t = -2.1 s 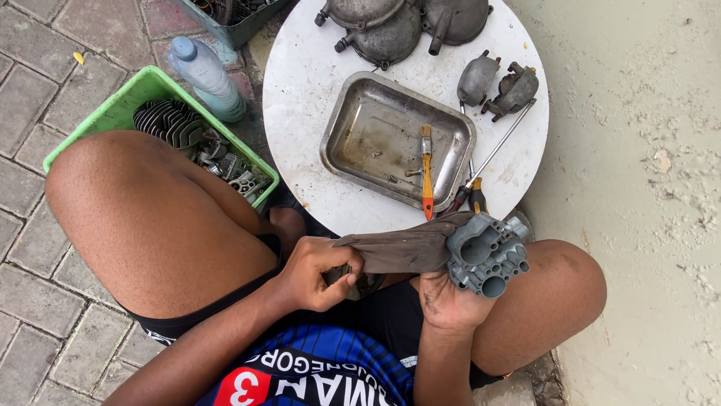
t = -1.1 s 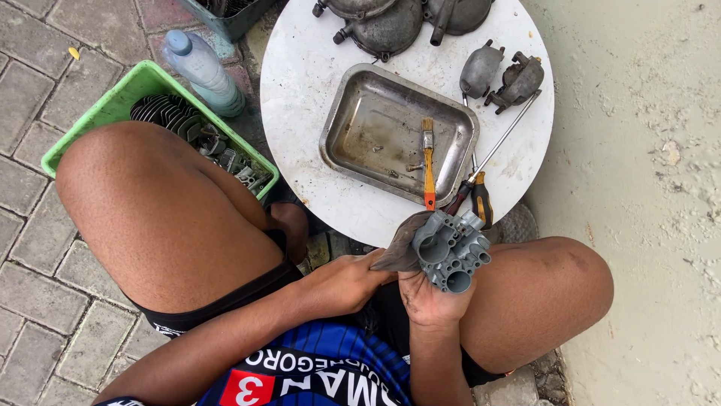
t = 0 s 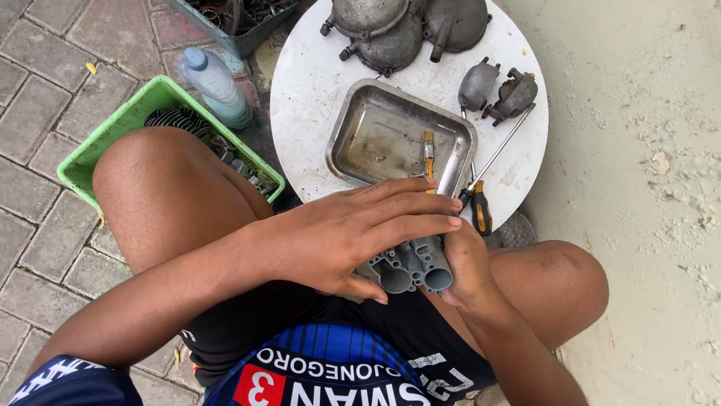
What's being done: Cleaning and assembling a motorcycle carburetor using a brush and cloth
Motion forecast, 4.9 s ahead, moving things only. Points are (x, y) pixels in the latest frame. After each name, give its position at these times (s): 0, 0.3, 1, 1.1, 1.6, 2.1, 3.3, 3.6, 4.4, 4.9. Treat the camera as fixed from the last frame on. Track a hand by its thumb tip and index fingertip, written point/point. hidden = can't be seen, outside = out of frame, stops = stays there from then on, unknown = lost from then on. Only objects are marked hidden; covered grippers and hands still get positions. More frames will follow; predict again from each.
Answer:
grey metal carburetor body: (410, 264) (405, 234) (401, 200) (402, 202) (416, 188) (412, 182) (413, 197) (424, 199) (413, 221) (392, 235)
grey-brown cloth rag: (394, 266) (392, 271) (422, 275) (415, 276) (392, 272) (398, 264) (388, 263) (375, 276) (386, 274) (421, 239)
left hand: (388, 312)/(449, 221) (386, 261)/(426, 205) (412, 234)/(409, 181) (409, 229)/(411, 184) (408, 214)/(415, 196) (405, 203)/(410, 186) (425, 231)/(416, 194) (429, 233)/(432, 220) (412, 268)/(444, 197) (389, 256)/(413, 204)
right hand: (414, 240)/(417, 212) (434, 194)/(426, 194) (409, 272)/(401, 234) (399, 273)/(402, 238) (390, 269)/(404, 247) (394, 273)/(404, 256) (410, 231)/(408, 212) (410, 225)/(412, 218) (431, 223)/(420, 211) (425, 239)/(404, 207)

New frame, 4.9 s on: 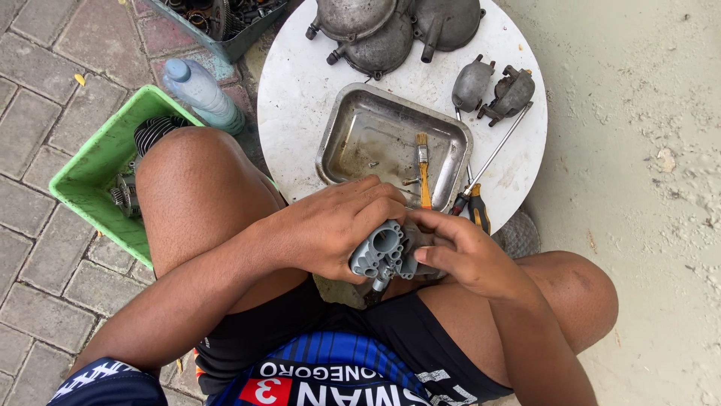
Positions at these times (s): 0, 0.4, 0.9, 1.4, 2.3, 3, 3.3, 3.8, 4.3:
grey metal carburetor body: (382, 251) (367, 184) (384, 175) (384, 174) (390, 174) (349, 144) (369, 157) (386, 175) (388, 163)
grey-brown cloth rag: (415, 250) (409, 254) (396, 244) (381, 251) (386, 254) (381, 241) (375, 247) (381, 262) (377, 253)
left hand: (380, 272)/(402, 219) (380, 227)/(366, 165) (387, 175)/(391, 171) (378, 165)/(397, 167) (391, 165)/(404, 168) (324, 124)/(373, 139) (354, 151)/(381, 153) (389, 183)/(392, 168) (386, 173)/(386, 153)
right hand: (419, 252)/(397, 217) (418, 233)/(403, 218) (401, 207)/(405, 181) (388, 206)/(408, 204) (401, 194)/(409, 178) (402, 178)/(388, 202) (392, 185)/(387, 201) (388, 176)/(398, 191) (386, 176)/(384, 177)

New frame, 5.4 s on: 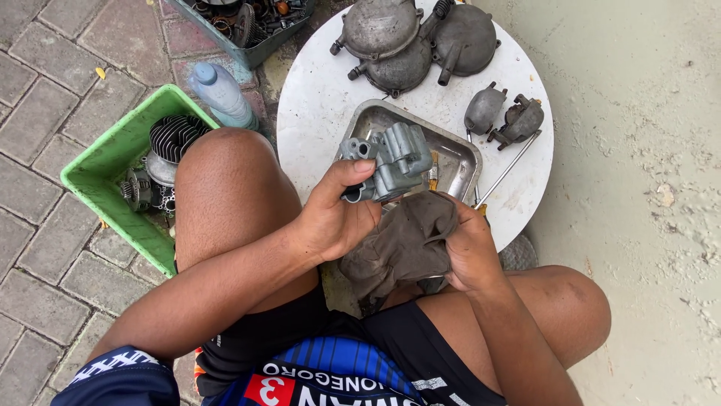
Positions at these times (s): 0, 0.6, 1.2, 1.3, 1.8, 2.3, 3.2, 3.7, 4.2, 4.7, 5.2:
grey metal carburetor body: (385, 164) (399, 180) (402, 187) (402, 185) (394, 182) (399, 223) (412, 264) (410, 262) (464, 288) (485, 294) (442, 283)
grey-brown cloth rag: (400, 242) (388, 259) (394, 256) (394, 258) (398, 252) (446, 261) (511, 264) (441, 252) (485, 248) (413, 291) (377, 295)
left hand: (372, 156)/(399, 148) (387, 168)/(412, 165) (391, 178)/(409, 169) (390, 177)/(409, 172) (379, 175)/(402, 169) (408, 262)/(400, 191) (414, 289)/(421, 241) (423, 285)/(439, 228) (408, 320)/(418, 251) (393, 294)/(394, 280) (361, 259)/(384, 268)
right hand: (430, 204)/(422, 202) (427, 209)/(419, 220) (433, 200)/(417, 201) (420, 215)/(415, 206) (468, 207)/(450, 225) (479, 249)/(466, 223) (483, 300)/(510, 261) (433, 265)/(434, 218) (488, 251)/(453, 247) (510, 305)/(478, 270) (466, 316)/(461, 266)

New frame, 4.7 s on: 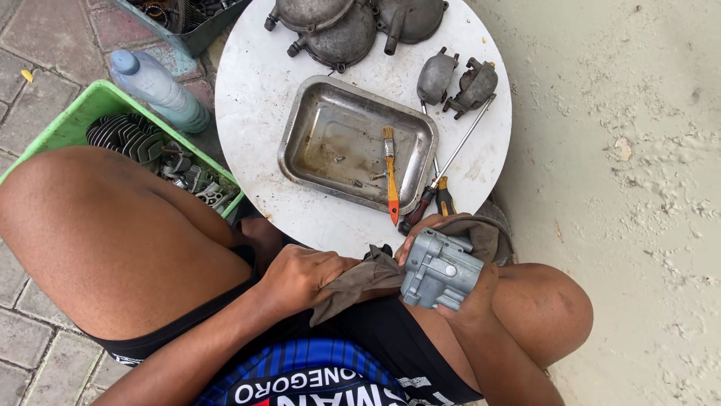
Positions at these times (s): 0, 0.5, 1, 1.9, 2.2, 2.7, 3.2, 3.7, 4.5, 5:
grey metal carburetor body: (439, 272) (406, 264) (385, 256) (373, 279) (378, 282) (400, 250) (389, 235) (356, 244) (325, 234) (335, 221)
grey-brown cloth rag: (372, 276) (339, 284) (375, 286) (359, 280) (374, 241) (379, 277) (368, 260) (392, 235) (396, 242) (379, 259)
left hand: (356, 280)/(357, 266) (320, 248)/(346, 255) (375, 270)/(371, 263) (367, 228)/(357, 260) (359, 224)/(369, 245) (351, 256)/(371, 258) (371, 282)/(364, 201) (357, 274)/(356, 194) (300, 205)/(325, 201) (313, 202)/(330, 207)
right hand: (465, 281)/(432, 248) (430, 295)/(424, 244) (416, 267)/(402, 249) (385, 297)/(376, 284) (418, 282)/(390, 270) (426, 208)/(415, 223) (416, 214)/(403, 207) (398, 209)/(364, 217) (434, 224)/(381, 220) (406, 238)/(350, 217)

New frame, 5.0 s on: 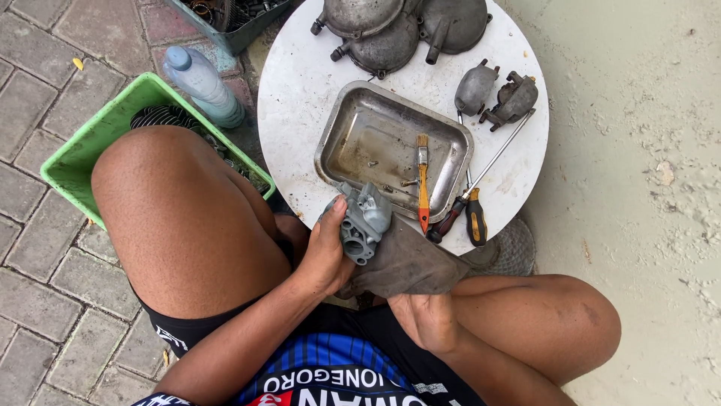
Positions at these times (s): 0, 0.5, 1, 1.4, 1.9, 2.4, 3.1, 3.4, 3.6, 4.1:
grey metal carburetor body: (363, 222) (387, 265) (398, 275) (376, 248) (366, 252) (364, 251) (333, 216) (341, 214) stops
grey-brown cloth rag: (408, 263) (428, 252) (434, 235) (433, 237) (393, 263) (399, 258) (405, 258) stops
left hand: (343, 202)/(358, 208) (393, 267)/(402, 238) (402, 280)/(395, 223) (362, 225)/(374, 236) (369, 230)/(369, 238) (369, 225)/(370, 232) (354, 216)/(319, 205) (363, 215)/(329, 204) (366, 214)/(331, 199) (355, 226)/(330, 194)
right hand: (436, 245)/(381, 220) (420, 253)/(417, 230) (454, 224)/(425, 196) (451, 206)/(422, 206) (386, 246)/(400, 243) (403, 245)/(408, 242) (435, 219)/(425, 221) (434, 220)/(436, 235) (415, 225)/(430, 235) (408, 218)/(422, 216)

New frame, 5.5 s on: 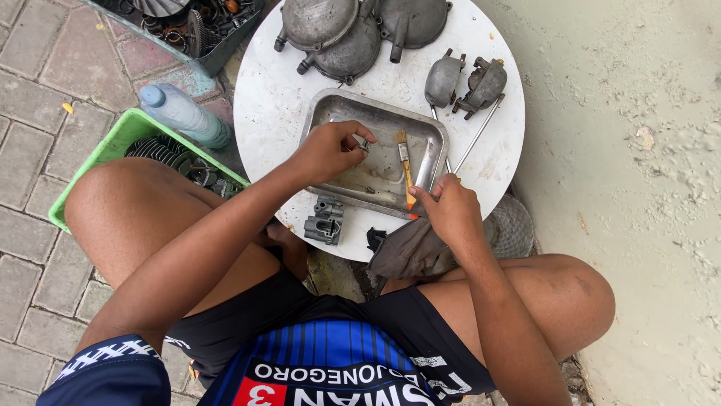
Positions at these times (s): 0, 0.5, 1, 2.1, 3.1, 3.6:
grey-brown cloth rag: (411, 250) (407, 252) (393, 268) (383, 270) (390, 265) (409, 262)
small metal valve with brass tip: (363, 145) (356, 160) (315, 171) (364, 245) (387, 250) (408, 243)
left hand: (361, 157)/(372, 144) (355, 165)/(371, 146) (310, 168)/(319, 150) (364, 249)/(374, 222) (398, 258)/(396, 246) (406, 268)/(407, 240)
right hand: (413, 191)/(436, 201) (427, 224)/(431, 207) (424, 230)/(411, 235) (410, 277)/(402, 256) (400, 259)/(402, 242) (425, 240)/(405, 253)

